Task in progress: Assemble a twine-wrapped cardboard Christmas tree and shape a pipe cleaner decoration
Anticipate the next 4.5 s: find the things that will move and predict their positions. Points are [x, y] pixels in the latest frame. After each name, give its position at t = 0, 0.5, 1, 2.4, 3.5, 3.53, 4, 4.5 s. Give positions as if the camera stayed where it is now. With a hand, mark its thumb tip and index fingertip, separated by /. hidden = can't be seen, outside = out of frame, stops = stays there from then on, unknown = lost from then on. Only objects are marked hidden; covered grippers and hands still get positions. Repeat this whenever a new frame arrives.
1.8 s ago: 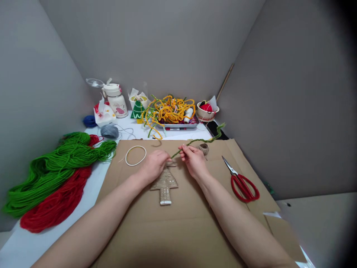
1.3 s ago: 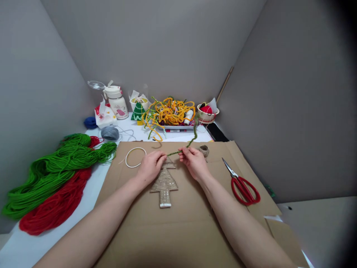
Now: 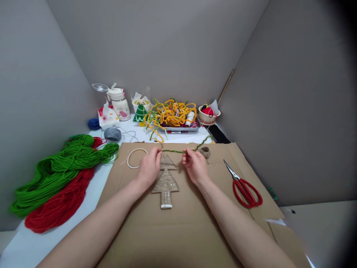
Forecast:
green pipe cleaner: [196, 148] [186, 139] [188, 140] [211, 157] [248, 259] [240, 264] [182, 195] [171, 160]
left hand: [160, 153]/[161, 153] [153, 148]/[154, 148] [159, 155]/[161, 153] [174, 172]/[176, 172] outside outside [183, 197]/[180, 204] unknown
right hand: [189, 148]/[186, 151] [221, 136]/[215, 141] [211, 134]/[198, 141] [267, 129]/[267, 133] [286, 122]/[290, 133] [292, 117]/[294, 131] [179, 210]/[170, 183] [176, 160]/[176, 169]

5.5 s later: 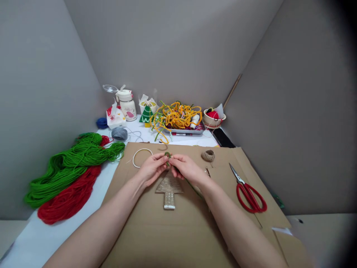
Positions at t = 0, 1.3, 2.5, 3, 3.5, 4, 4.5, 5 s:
green pipe cleaner: [192, 188] [186, 191] [172, 163] [196, 178] [194, 179] [199, 184] [173, 159] [173, 159]
left hand: [169, 158]/[171, 156] [166, 158]/[169, 159] [173, 162]/[171, 165] [178, 172]/[176, 174] [176, 171]/[175, 171] [173, 161]/[171, 162] [172, 159]/[172, 157] [171, 159]/[170, 155]
right hand: [169, 160]/[171, 168] [166, 162]/[164, 171] [175, 160]/[174, 163] [178, 163]/[173, 163] [175, 165]/[172, 163] [176, 159]/[172, 154] [177, 157]/[177, 161] [176, 158]/[176, 162]

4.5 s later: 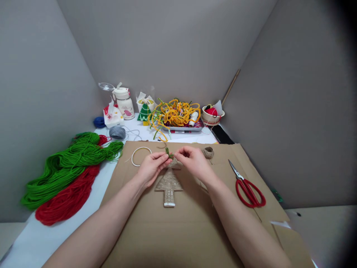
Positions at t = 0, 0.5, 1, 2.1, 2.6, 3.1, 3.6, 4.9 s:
green pipe cleaner: [172, 156] [172, 157] [171, 158] [172, 156] [171, 156] [194, 199] [203, 196] [163, 147]
left hand: [170, 156]/[170, 155] [170, 157]/[169, 153] [169, 157]/[168, 155] [169, 156]/[167, 153] [167, 155]/[163, 152] [174, 164]/[170, 160] [174, 161]/[172, 158] [170, 155]/[170, 161]
right hand: [176, 154]/[176, 158] [175, 156]/[175, 160] [176, 157]/[174, 157] [179, 159]/[177, 159] [177, 161]/[174, 161] [187, 158]/[180, 153] [178, 158]/[176, 158] [175, 157]/[172, 159]

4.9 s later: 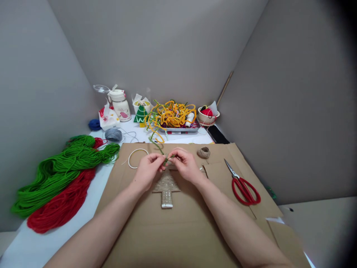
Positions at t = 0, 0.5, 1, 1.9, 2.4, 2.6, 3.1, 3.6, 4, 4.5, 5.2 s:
green pipe cleaner: [159, 148] [159, 144] [166, 136] [151, 146] [162, 145] [167, 148] [176, 165] [179, 161] [194, 153] [195, 163] [195, 177]
left hand: [166, 156]/[166, 162] [169, 161]/[168, 163] [176, 170]/[174, 172] [175, 167]/[171, 174] [177, 170]/[171, 177] [178, 174]/[172, 180] [178, 173]/[171, 176] [178, 166]/[174, 171] [192, 152]/[188, 155] [197, 148]/[194, 149] [198, 156]/[194, 159]
right hand: [172, 158]/[169, 160] [173, 159]/[170, 159] [174, 162]/[175, 163] [177, 165]/[178, 169] [182, 154]/[173, 152] [180, 160]/[168, 160] [180, 160]/[174, 162] [183, 158]/[176, 160] [198, 149]/[189, 147] [197, 143]/[192, 145] [191, 150]/[189, 153]

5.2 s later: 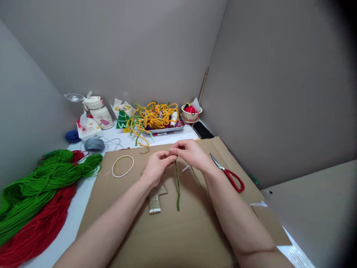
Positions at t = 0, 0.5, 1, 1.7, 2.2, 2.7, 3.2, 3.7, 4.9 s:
green pipe cleaner: [177, 177] [173, 171] [178, 167] [176, 163] [174, 142] [156, 148] [152, 149] [158, 144] [150, 147]
left hand: [178, 156]/[176, 159] [174, 154]/[171, 156] [170, 153]/[170, 152] [165, 149]/[162, 149] [163, 148]/[160, 149] [166, 151]/[163, 153] [164, 151]/[162, 152] [162, 151]/[160, 154] [158, 147]/[157, 147]
right hand: [171, 150]/[171, 154] [172, 145]/[169, 148] [170, 146]/[169, 149] [166, 153]/[169, 156] [166, 148]/[163, 145] [167, 150]/[167, 151] [166, 151]/[165, 152] [165, 147]/[162, 148] [164, 145]/[162, 142]

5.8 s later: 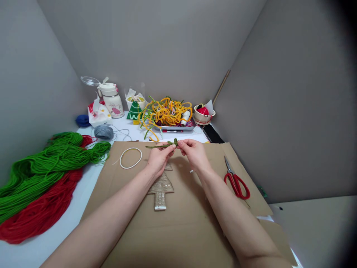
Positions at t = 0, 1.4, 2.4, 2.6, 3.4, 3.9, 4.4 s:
left hand: [176, 146]/[173, 146] [173, 144]/[172, 144] [176, 147]/[175, 149] [177, 147]/[176, 148] [174, 145]/[172, 146] [177, 149]/[175, 150] [181, 151]/[177, 153]

